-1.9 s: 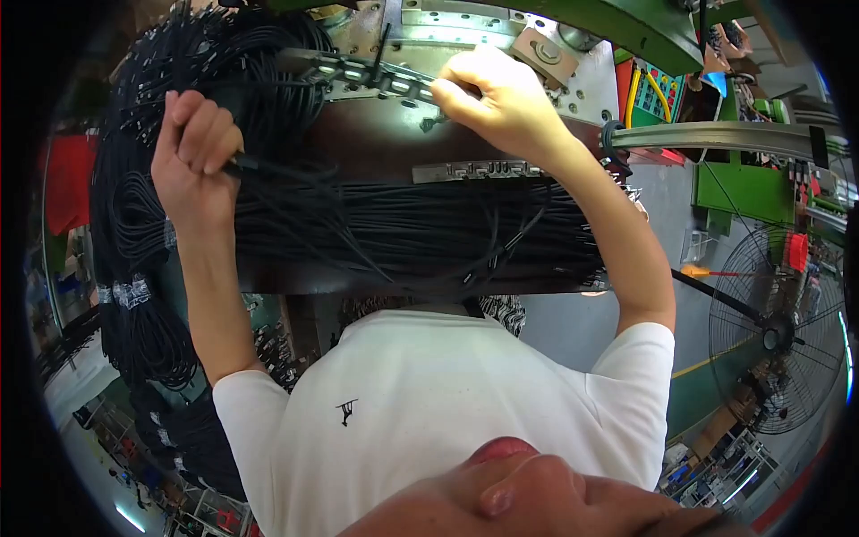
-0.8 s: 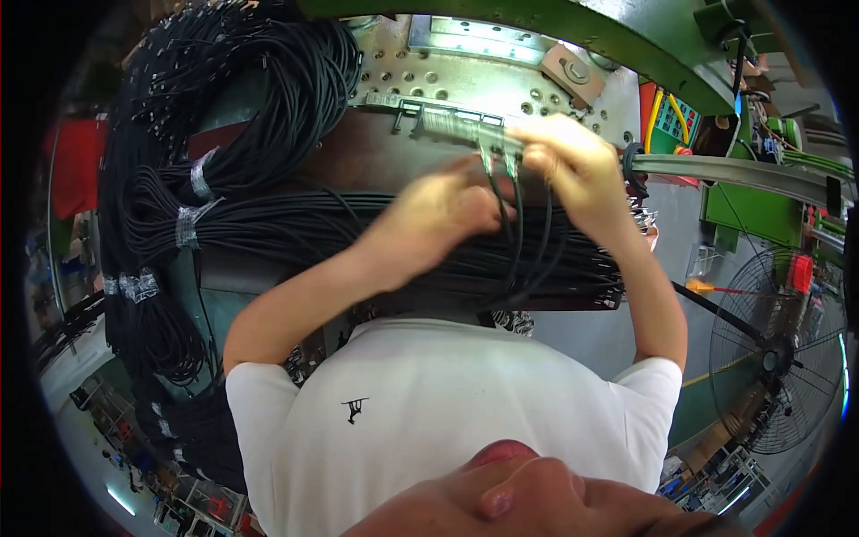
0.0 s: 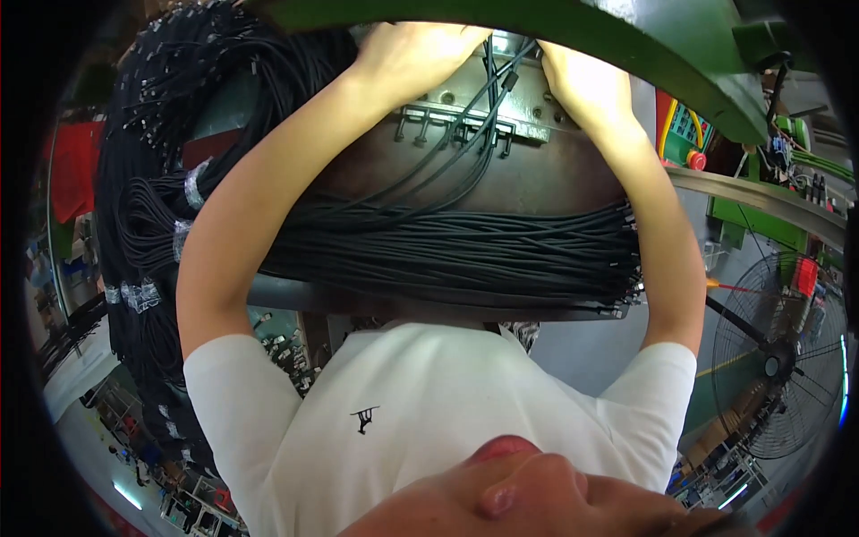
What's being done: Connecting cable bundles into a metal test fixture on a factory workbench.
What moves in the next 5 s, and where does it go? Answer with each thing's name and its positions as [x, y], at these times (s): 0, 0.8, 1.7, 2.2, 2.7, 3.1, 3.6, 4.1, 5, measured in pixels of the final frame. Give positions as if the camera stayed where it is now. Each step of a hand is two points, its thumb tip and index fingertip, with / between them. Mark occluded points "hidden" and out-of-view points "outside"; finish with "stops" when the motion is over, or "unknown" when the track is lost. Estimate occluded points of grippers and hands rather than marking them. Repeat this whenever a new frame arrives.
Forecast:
slotted metal fixture bar: [467, 121] [467, 121] [467, 121] [467, 121] [467, 121] [486, 131] [482, 138] [504, 148] [519, 205]
black plastic molding runner: [454, 130] [454, 130] [454, 130] [454, 130] [491, 135] [526, 131] hidden hidden hidden
bunch of black cables: [494, 87] [492, 110] stops
bunch of black cables: hidden hidden hidden hidden hidden hidden hidden [529, 240] [495, 249]
left hand: [462, 45]/[470, 34] [425, 105]/[411, 29] [356, 279]/[352, 260] [411, 368]/[420, 345] [437, 185]/[403, 115] [428, 135]/[415, 112] [364, 201]/[368, 183] [558, 258]/[513, 259] [508, 262]/[526, 267]
right hand: [550, 46]/[540, 31] [606, 125]/[613, 83] [569, 289]/[583, 273] [568, 339]/[558, 315] [524, 154]/[527, 108] [549, 127]/[560, 119] [644, 225]/[652, 193] [553, 150]/[547, 126] [563, 240]/[570, 226]

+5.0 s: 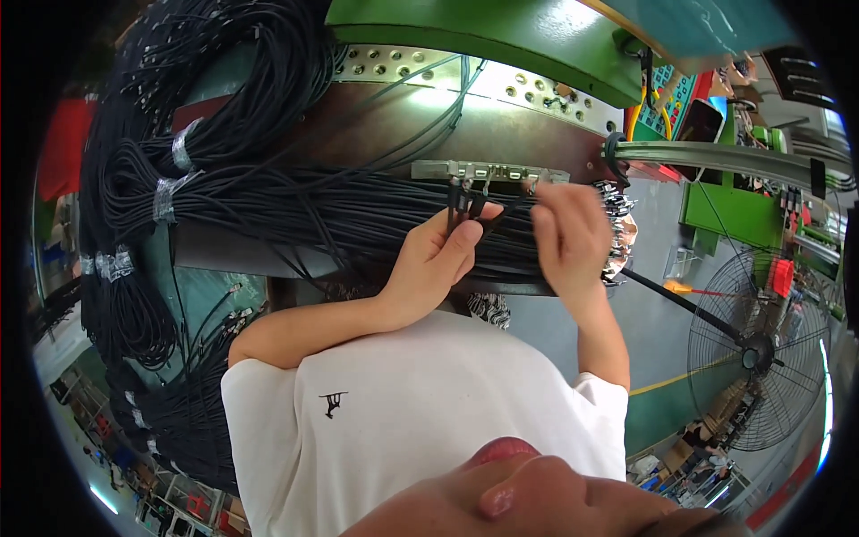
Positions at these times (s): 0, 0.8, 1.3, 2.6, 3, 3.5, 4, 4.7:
slotted metal fixture bar: [489, 172] [471, 171] [466, 172] [497, 172] [497, 172] [500, 177] [491, 172] [495, 169]
bunch of black cables: [463, 78] [463, 78] [463, 78] [463, 78] [463, 78] [463, 78] [469, 68] [481, 69]
bunch of black cables: [464, 212] [425, 207] [439, 214] [491, 228] [506, 213] [510, 227] stops
left hand: [477, 223]/[495, 233] [438, 208]/[462, 228] [454, 210]/[477, 233] [465, 189]/[490, 203] [490, 202]/[507, 225] [457, 188]/[464, 194] [445, 32]/[449, 46] [483, 37]/[510, 59]
right hand: [531, 206]/[537, 191] [481, 176]/[475, 176] [485, 193]/[476, 180] [539, 200]/[526, 180] [545, 198]/[539, 177] [553, 197]/[548, 186] [550, 189]/[547, 182] [555, 185]/[552, 177]

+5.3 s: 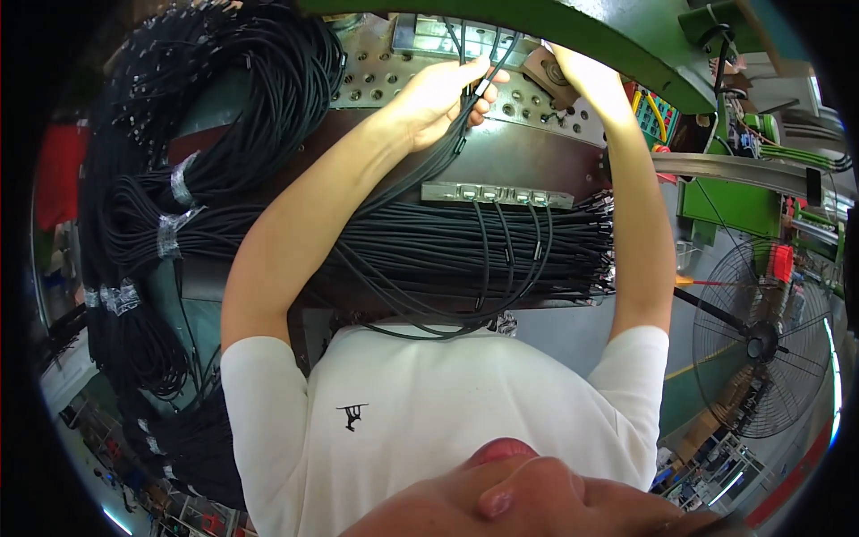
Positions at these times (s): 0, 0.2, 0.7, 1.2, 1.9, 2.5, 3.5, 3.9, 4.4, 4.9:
slotted metal fixture bar: hidden hidden [463, 54] [461, 125] stops
black plastic molding runner: hidden hidden [466, 68] [461, 145] [461, 145] [461, 145] [461, 145] [461, 145] [461, 145] [502, 164]
bunch of black cables: [476, 87] [477, 86] [328, 237] hidden hidden hidden hidden hidden hidden hidden
bunch of black cables: [513, 248] [513, 248] [513, 248] [499, 253] [457, 88] [475, 94] stops
left hand: [483, 61]/[506, 80] [488, 59]/[511, 82] [316, 129]/[297, 180] [448, 213]/[432, 248] [479, 41]/[486, 68] [421, 44]/[417, 40] [324, 298]/[320, 278] [329, 283]/[321, 264] [391, 353]/[396, 326] [433, 241]/[437, 201]
right hand: [553, 40]/[552, 29] [547, 24]/[544, 20] [504, 83]/[503, 82] [497, 202]/[496, 183] [531, 42]/[530, 36] [502, 57]/[507, 53] [535, 305]/[545, 286] [543, 285]/[553, 267] [548, 322]/[545, 310] [551, 174]/[556, 157]

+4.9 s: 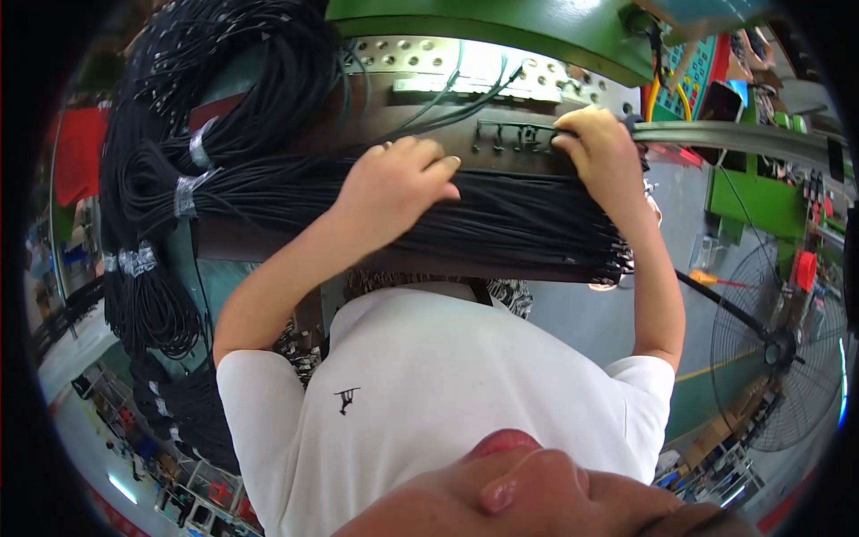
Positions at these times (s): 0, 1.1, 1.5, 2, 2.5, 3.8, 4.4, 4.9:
slotted metal fixture bar: [476, 89] [490, 155] [506, 157] [484, 155] [478, 157] [501, 161] [511, 162] [509, 158]
bunch of black cables: hidden [558, 254] [501, 210] [413, 205] [470, 207] [496, 212] [512, 213] [521, 209]
left hand: [446, 210]/[451, 170] [554, 280]/[557, 297] [505, 228]/[516, 232] [435, 211]/[455, 206] [471, 213]/[492, 236] [497, 207]/[512, 244] [470, 170]/[502, 179] [521, 213]/[525, 252]
right hand: [569, 148]/[574, 132] [523, 149]/[517, 133] [508, 219]/[507, 205] [504, 158]/[511, 151] [485, 162]/[493, 152] [526, 167]/[519, 154] [554, 185]/[540, 170] [560, 174]/[563, 167]

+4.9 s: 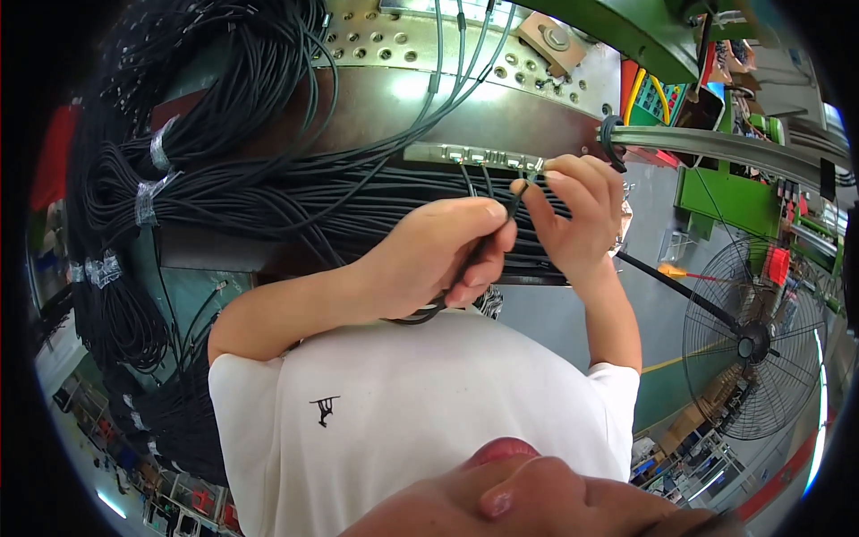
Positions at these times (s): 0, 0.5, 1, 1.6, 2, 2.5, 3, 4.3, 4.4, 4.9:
slotted metal fixture bar: hidden hidden hidden hidden outside [427, 81] stops
slotted metal fixture bar: [483, 157] [485, 158] [484, 155] [484, 154] [484, 154] [484, 154] outside hidden hidden hidden
black plastic molding runner: hidden hidden hidden hidden [465, 8] [423, 87] stops
bunch of black cables: [460, 70] [460, 70] [460, 70] [488, 56] [444, 74] [219, 96] hidden hidden hidden hidden
bunch of black cables: [497, 215] [500, 217] [501, 217] [501, 217] [501, 217] [501, 217] [468, 109] [469, 67] [468, 63] [446, 66]
left hand: [497, 218]/[500, 259] [444, 166]/[456, 157] [453, 139]/[463, 123] [486, 16]/[510, 40] [451, 63]/[462, 98] [162, 73]/[200, 103] [479, 91]/[506, 136] [401, 4]/[396, 1] [396, 2]/outside [335, 296]/[356, 261]
right hand: [537, 175]/[541, 168] [545, 177]/[545, 167] [543, 178]/[545, 171] [536, 1]/outside [521, 28]/[519, 18] [493, 124]/[498, 92] [488, 1]/outside [514, 26]/[519, 21] [514, 23]/[520, 19] [584, 113]/[595, 85]

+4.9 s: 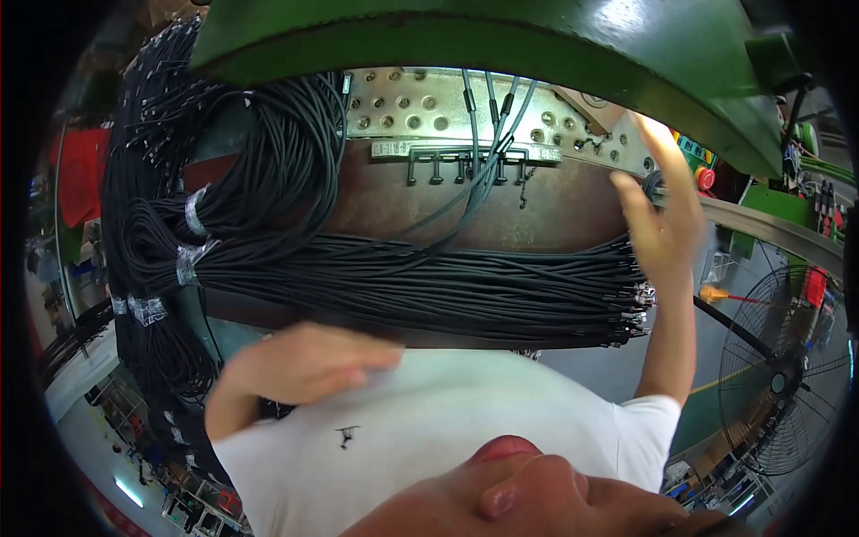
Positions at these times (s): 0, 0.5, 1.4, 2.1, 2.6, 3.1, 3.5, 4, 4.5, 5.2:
slotted metal fixture bar: [466, 152] [466, 152] [466, 152] [495, 159] [528, 170] [546, 167] stops
black plastic molding runner: [468, 165] [468, 165] [468, 165] [511, 151] [555, 241] [719, 315] hidden hidden hidden hidden
bunch of black cables: hidden hidden hidden hidden hidden hidden [550, 265] [567, 263] [615, 302] [488, 271]
left hand: [377, 366]/[398, 330] [345, 314]/[343, 298] [406, 394]/[422, 367] [451, 179]/[440, 158] [480, 181]/[475, 157] [493, 263]/[492, 247] [504, 267]/[502, 245] [529, 265]/[518, 244] [584, 328]/[574, 335] [486, 287]/[503, 293]
right hand: [637, 178]/[649, 145] [573, 317]/[586, 298] [694, 292]/[700, 277] [528, 135]/[553, 138] [574, 201]/[577, 181] [712, 313]/[717, 300] [549, 323]/[556, 322] [545, 321]/[555, 319] [659, 300]/[623, 261] [533, 244]/[533, 221]

